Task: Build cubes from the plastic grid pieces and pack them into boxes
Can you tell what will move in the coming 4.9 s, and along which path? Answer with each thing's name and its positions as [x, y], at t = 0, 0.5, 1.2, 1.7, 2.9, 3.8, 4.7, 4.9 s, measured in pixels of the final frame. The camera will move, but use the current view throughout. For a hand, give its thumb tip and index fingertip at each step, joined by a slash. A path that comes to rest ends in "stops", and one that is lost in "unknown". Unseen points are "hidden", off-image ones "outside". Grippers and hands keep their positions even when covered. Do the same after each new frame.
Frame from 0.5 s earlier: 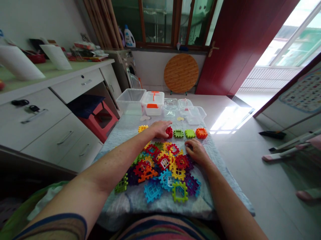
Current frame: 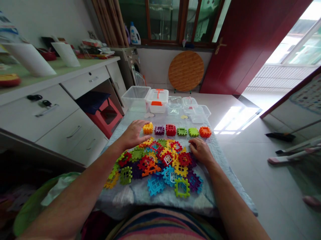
left hand: [150, 136]/[151, 124] [119, 188]/[117, 156] [121, 159]/[120, 151] [126, 149]/[125, 142] [125, 143]/[126, 140] [149, 144]/[154, 140] [144, 137]/[152, 134] [139, 137]/[147, 137]

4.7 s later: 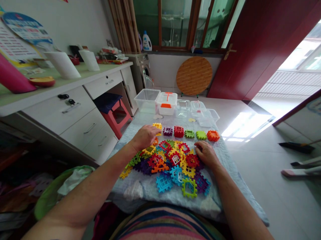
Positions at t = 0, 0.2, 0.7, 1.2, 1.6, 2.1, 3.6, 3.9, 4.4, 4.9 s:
yellow grid piece: hidden [152, 141] [151, 146] [151, 146] [149, 147] [151, 146] [148, 145] [151, 142] [158, 123] [158, 125]
left hand: [154, 137]/[161, 134] [150, 136]/[157, 137] [149, 149]/[156, 146] [146, 153]/[158, 144] [142, 156]/[156, 146] [148, 156]/[156, 146] [141, 151]/[152, 147] [145, 147]/[152, 141] [155, 129]/[157, 124] [156, 133]/[158, 126]

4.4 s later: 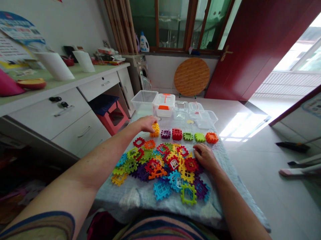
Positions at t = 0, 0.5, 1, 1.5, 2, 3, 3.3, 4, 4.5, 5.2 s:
orange grid piece: [149, 144] [149, 144] [149, 144] [149, 144] [149, 144] [149, 144] [161, 156] [165, 153] [218, 133] [212, 134]
left hand: [152, 132]/[154, 127] [154, 135]/[156, 129] [153, 137]/[158, 127] [146, 133]/[145, 127] [149, 146]/[146, 142] [157, 164]/[157, 152] [136, 141]/[137, 141] [126, 141]/[129, 140] [122, 141]/[123, 138] [125, 143]/[124, 141]
right hand: [196, 150]/[192, 149] [196, 151]/[193, 150] [195, 151]/[192, 150] [195, 151]/[192, 150] [195, 151]/[192, 150] [187, 151]/[185, 151] [163, 163]/[161, 148] [167, 160]/[161, 148] [216, 139]/[214, 128] [214, 140]/[209, 131]

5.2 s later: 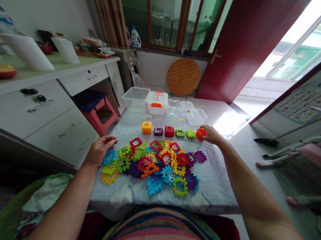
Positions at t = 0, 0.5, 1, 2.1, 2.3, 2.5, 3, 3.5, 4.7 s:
red piece with white window: [167, 159] [167, 159] [167, 159] [167, 159] [167, 159] [167, 159] [167, 159] [167, 159] [163, 152]
left hand: [116, 141]/[115, 139] [117, 141]/[116, 139] [117, 142]/[116, 140] [117, 142]/[116, 140] [118, 142]/[116, 140] [116, 140]/[115, 139] [141, 155]/[143, 151] [148, 164]/[147, 155] [151, 163]/[153, 152]
right hand: [203, 137]/[199, 128] [176, 151]/[172, 147] [164, 152]/[162, 151] [176, 139]/[177, 137] [175, 140]/[175, 139] [176, 141]/[175, 139] [165, 157]/[163, 151] [169, 152]/[166, 153] [163, 158]/[162, 148]

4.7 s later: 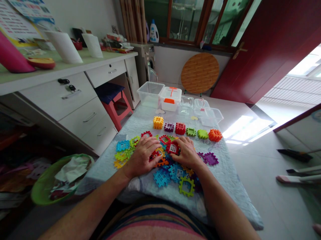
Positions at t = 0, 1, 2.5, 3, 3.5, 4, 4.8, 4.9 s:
red piece with white window: [173, 148] [186, 137] [174, 149] [180, 144] [186, 127] [182, 125] stops
left hand: [160, 157]/[163, 147] [171, 150]/[174, 148] [138, 132]/[136, 133] [132, 132]/[132, 134] stops
right hand: [171, 154]/[171, 144] [183, 141]/[184, 134] [171, 153]/[175, 147] [178, 149]/[180, 143] [183, 133]/[185, 125] [181, 130]/[181, 121] [204, 144]/[199, 143] [202, 144]/[197, 144]

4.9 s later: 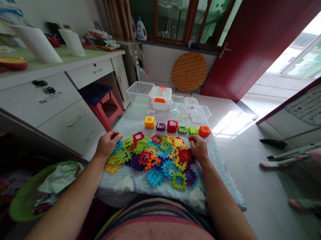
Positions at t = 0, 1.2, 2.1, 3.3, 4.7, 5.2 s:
green square frame piece: [179, 181] [179, 181] [181, 165] hidden hidden hidden
left hand: [121, 135]/[121, 136] [121, 135]/[120, 135] [117, 133]/[116, 133] [155, 185]/[161, 168] [156, 178]/[159, 176] [158, 165]/[163, 163]
right hand: [192, 140]/[188, 140] [179, 161]/[179, 149] [179, 163]/[177, 157] [175, 141]/[172, 137] [186, 142]/[184, 140] [192, 141]/[189, 139]

